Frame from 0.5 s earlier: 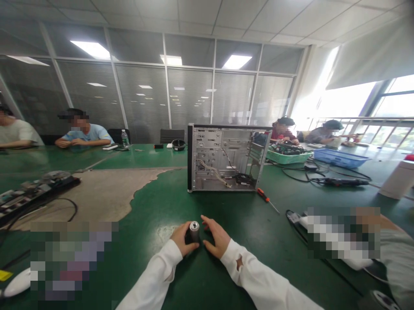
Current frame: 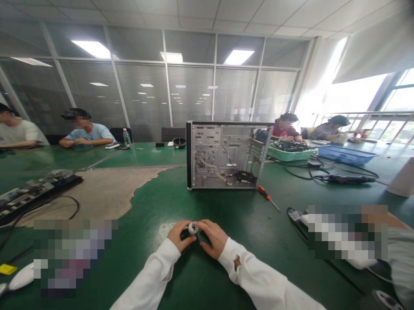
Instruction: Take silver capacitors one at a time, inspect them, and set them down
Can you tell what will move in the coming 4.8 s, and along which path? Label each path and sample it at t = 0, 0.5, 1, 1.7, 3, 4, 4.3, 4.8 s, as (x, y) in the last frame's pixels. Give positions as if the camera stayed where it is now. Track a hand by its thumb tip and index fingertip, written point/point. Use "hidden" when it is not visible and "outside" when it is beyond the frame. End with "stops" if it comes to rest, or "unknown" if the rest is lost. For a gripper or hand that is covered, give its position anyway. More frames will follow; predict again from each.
left hand: (195, 238)/(194, 225) (195, 237)/(197, 226) (195, 239)/(194, 221) (197, 235)/(197, 224) (195, 232)/(192, 216) (198, 233)/(193, 216) (193, 226)/(186, 216) (192, 225)/(188, 217)

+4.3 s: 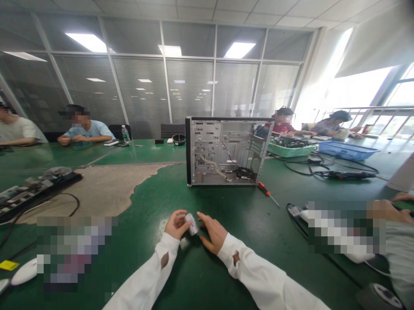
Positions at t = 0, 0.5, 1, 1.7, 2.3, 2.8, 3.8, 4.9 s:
silver cylindrical capacitor: (191, 225) (191, 224) (192, 223) (192, 223) (188, 221) (188, 222) (189, 222) (298, 300)
left hand: (192, 223)/(185, 213) (192, 222)/(187, 213) (197, 230)/(191, 211) (195, 231)/(192, 214) (188, 230)/(187, 212) (179, 230)/(187, 215) (178, 230)/(186, 219) (185, 233)/(195, 231)
right hand: (205, 240)/(199, 214) (205, 239)/(198, 214) (205, 236)/(200, 213) (195, 220)/(193, 218) (210, 222)/(208, 220) (224, 220)/(217, 214) (224, 218)/(215, 213) outside/(296, 283)

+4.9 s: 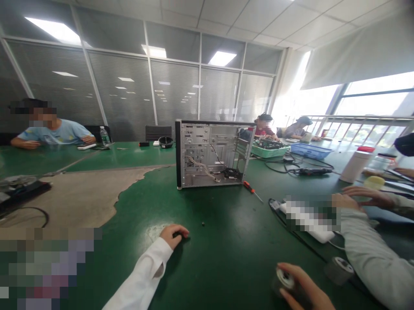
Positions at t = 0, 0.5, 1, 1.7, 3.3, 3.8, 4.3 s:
silver cylindrical capacitor: (283, 283) (310, 280) (340, 277) (338, 272) stops
silver cylindrical capacitor: (339, 270) (339, 270) (323, 262) (321, 260) (321, 260) (323, 261) hidden

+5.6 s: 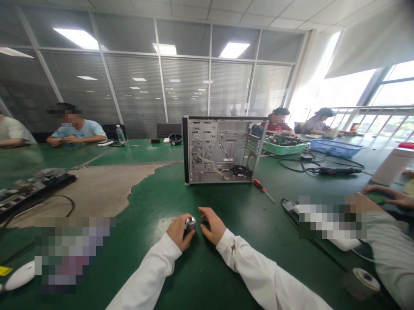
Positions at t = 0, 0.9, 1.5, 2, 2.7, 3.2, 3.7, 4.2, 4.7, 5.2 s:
silver cylindrical capacitor: (190, 226) (184, 216) (191, 222) (195, 216) (199, 213) (200, 217) (200, 226) (198, 224) (187, 215) (190, 217)
left hand: (192, 231)/(191, 218) (182, 216)/(177, 209) (187, 216)/(186, 218) (183, 215)/(188, 218) (194, 229)/(192, 212) (194, 229)/(196, 225) (197, 236)/(198, 216) (198, 236)/(194, 214) (180, 211)/(184, 213) (185, 213)/(187, 214)
right hand: (205, 227)/(199, 209) (204, 229)/(197, 211) (196, 234)/(190, 218) (198, 224)/(199, 212) (206, 208)/(201, 216) (205, 208)/(201, 215) (199, 218)/(200, 220) (202, 213)/(200, 214) (207, 209)/(204, 210) (196, 227)/(198, 211)

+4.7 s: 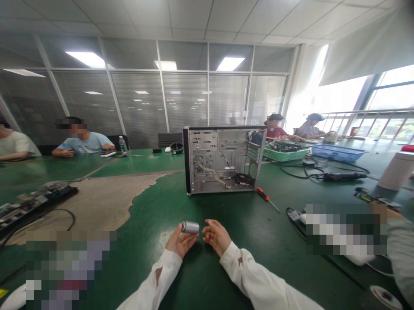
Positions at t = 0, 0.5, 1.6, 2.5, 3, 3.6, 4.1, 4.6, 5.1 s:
silver cylindrical capacitor: (190, 227) (193, 230) (205, 227) (199, 235) (196, 240) (195, 239) (195, 238) (193, 236) (190, 234)
left hand: (183, 223)/(186, 225) (187, 226)/(189, 227) (190, 227)/(196, 229) (189, 230)/(191, 228) (184, 238)/(185, 227) (186, 242)/(189, 230) (190, 244)/(191, 230) (198, 244)/(194, 232) (193, 240)/(191, 228)
right hand: (210, 220)/(208, 222) (200, 241)/(201, 223) (209, 225)/(208, 215) unknown

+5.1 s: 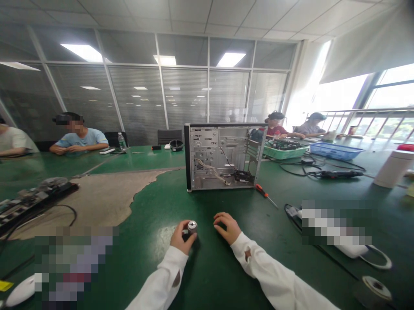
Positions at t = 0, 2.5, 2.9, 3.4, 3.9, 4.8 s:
silver cylindrical capacitor: (192, 228) (192, 231) (192, 231) (197, 233) (214, 241) hidden
left hand: (195, 234)/(192, 224) outside/(223, 309) (186, 239)/(185, 214) (191, 238)/(194, 228) (208, 252)/(209, 245) (214, 261)/(221, 261)
right hand: (216, 225)/(214, 225) (237, 233)/(227, 225) (232, 233)/(225, 225) (225, 235)/(217, 233) (231, 233)/(221, 225) unknown

